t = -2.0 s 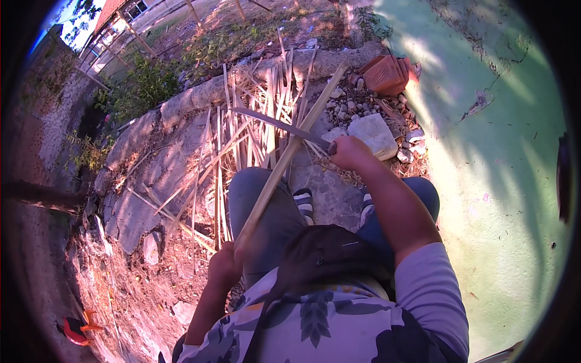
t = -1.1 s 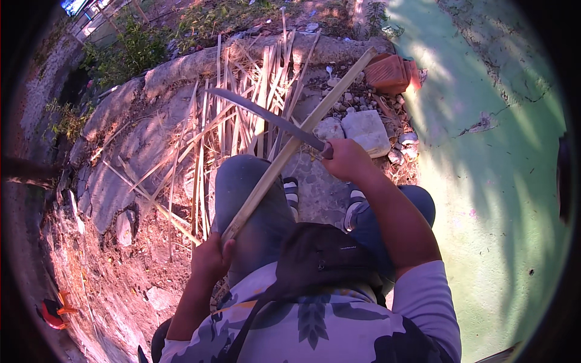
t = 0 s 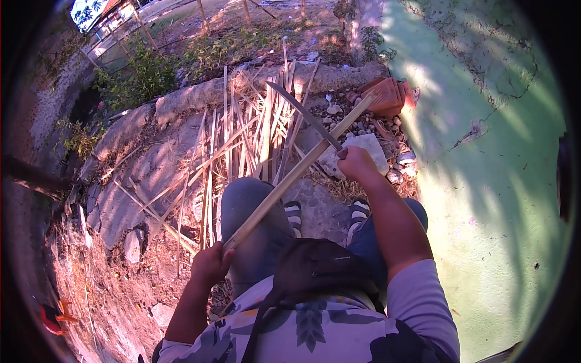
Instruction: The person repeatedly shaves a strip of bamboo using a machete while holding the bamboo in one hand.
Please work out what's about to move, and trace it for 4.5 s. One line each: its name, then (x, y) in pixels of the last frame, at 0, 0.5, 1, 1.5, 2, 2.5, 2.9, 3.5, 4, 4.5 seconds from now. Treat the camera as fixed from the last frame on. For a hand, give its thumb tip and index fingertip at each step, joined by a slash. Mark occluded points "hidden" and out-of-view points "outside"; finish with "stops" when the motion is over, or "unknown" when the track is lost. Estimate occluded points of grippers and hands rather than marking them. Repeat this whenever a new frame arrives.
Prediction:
steel machete: (309, 117) (263, 161) (285, 137) (268, 153) (261, 168) (289, 122) (251, 179) (274, 143) (262, 155) (260, 153)
long bamboo strip: (298, 171) (301, 158) (302, 159) (296, 153) (294, 152) (290, 149) (291, 142) (287, 148) (284, 142) (285, 139)
right hand: (340, 162)/(342, 157) (324, 180)/(322, 176) (330, 177)/(329, 172) (326, 175)/(324, 171) (322, 189)/(319, 184) (329, 163)/(331, 162) (315, 192)/(313, 188) (326, 176)/(327, 171) (320, 180)/(320, 178) (317, 182)/(319, 177)

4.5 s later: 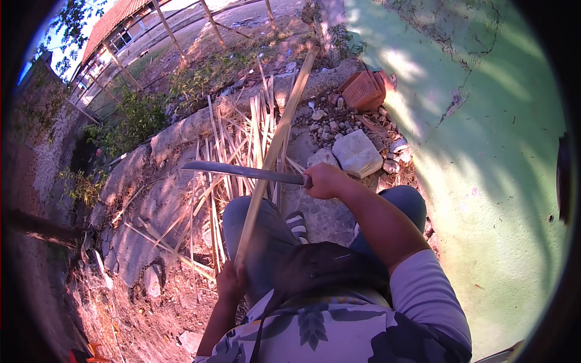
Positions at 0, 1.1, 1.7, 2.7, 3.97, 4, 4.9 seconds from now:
steel machete: (250, 172) (248, 171) (247, 172) (260, 158) (264, 143) stops
right hand: (308, 189)/(310, 183) (305, 189)/(308, 186) (304, 192)/(307, 186) (316, 179)/(314, 177) (315, 176)/(316, 172) (314, 177)/(313, 174) (310, 177)/(312, 174)

